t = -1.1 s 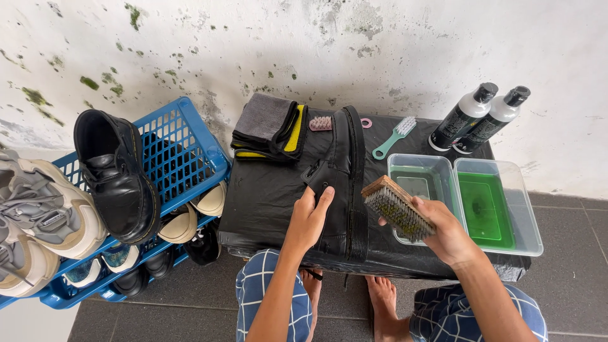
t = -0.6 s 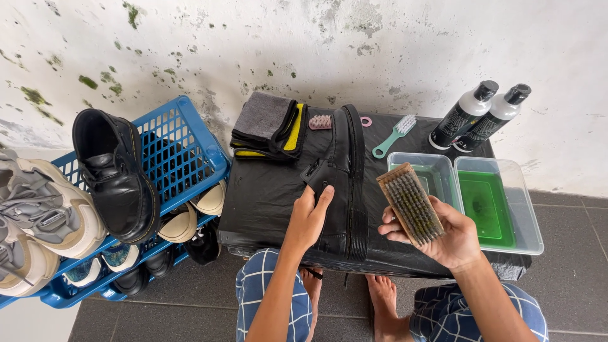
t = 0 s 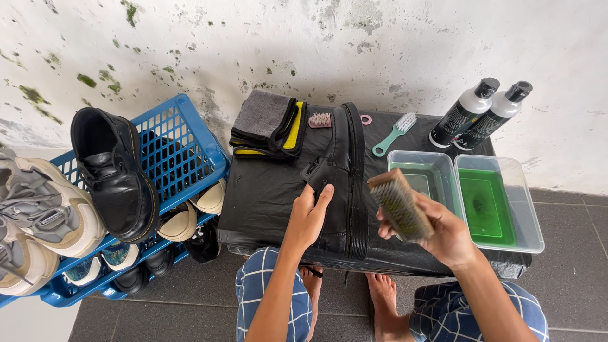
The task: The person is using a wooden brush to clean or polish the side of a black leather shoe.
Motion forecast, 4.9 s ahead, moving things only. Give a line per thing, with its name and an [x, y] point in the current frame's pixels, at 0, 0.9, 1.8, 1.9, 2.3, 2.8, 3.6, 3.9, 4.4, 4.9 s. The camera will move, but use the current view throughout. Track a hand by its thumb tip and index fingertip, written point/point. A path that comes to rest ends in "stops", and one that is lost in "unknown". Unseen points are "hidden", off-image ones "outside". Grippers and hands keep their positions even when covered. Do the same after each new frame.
wooden shoe brush: [400, 206] [376, 208] [374, 238] [375, 242] [378, 240] [369, 156] [368, 153] [374, 183] [369, 180] [364, 175]
left hand: [328, 190]/[326, 180] [326, 190]/[325, 181] [330, 187]/[318, 168] [331, 185]/[318, 166] [330, 186]/[316, 167] [332, 189]/[318, 175] [330, 189]/[320, 176] [330, 190]/[321, 177] [326, 192]/[318, 181] [327, 191]/[318, 181]
right hand: [424, 200]/[382, 198] [360, 223]/[359, 206] [359, 252]/[360, 242] [358, 258]/[355, 245] [363, 253]/[358, 235] [356, 160]/[359, 146] [351, 161]/[353, 145] [362, 195]/[355, 177] [353, 196]/[351, 182] [350, 188]/[347, 174]

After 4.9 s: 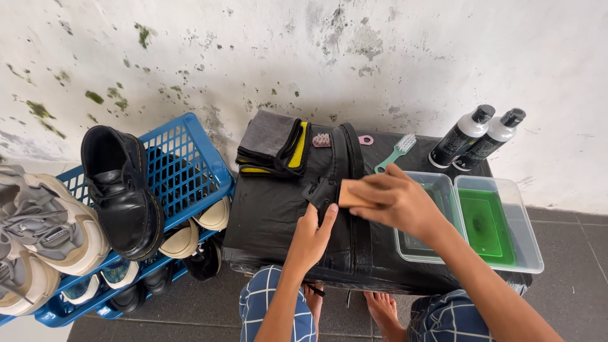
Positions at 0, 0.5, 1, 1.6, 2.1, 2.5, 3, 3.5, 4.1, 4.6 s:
wooden shoe brush: [367, 195] [376, 172] [377, 156] [376, 171] [376, 170] [377, 180] [377, 189] [378, 192] [377, 191] [373, 202]
left hand: [330, 209]/[320, 199] [334, 211]/[319, 195] [333, 212]/[320, 198] [330, 212]/[318, 201] [332, 213]/[320, 201] [333, 213]/[321, 200] [332, 211]/[320, 200] [332, 211]/[321, 198] [331, 211]/[319, 199] [337, 211]/[332, 214]
right hand: [353, 207]/[351, 193] [375, 188]/[369, 158] [378, 170]/[368, 152] [379, 192]/[365, 172] [378, 190]/[365, 170] [380, 199]/[368, 192] [380, 209]/[361, 192] [381, 212]/[364, 195] [379, 212]/[366, 189] [377, 222]/[358, 196]

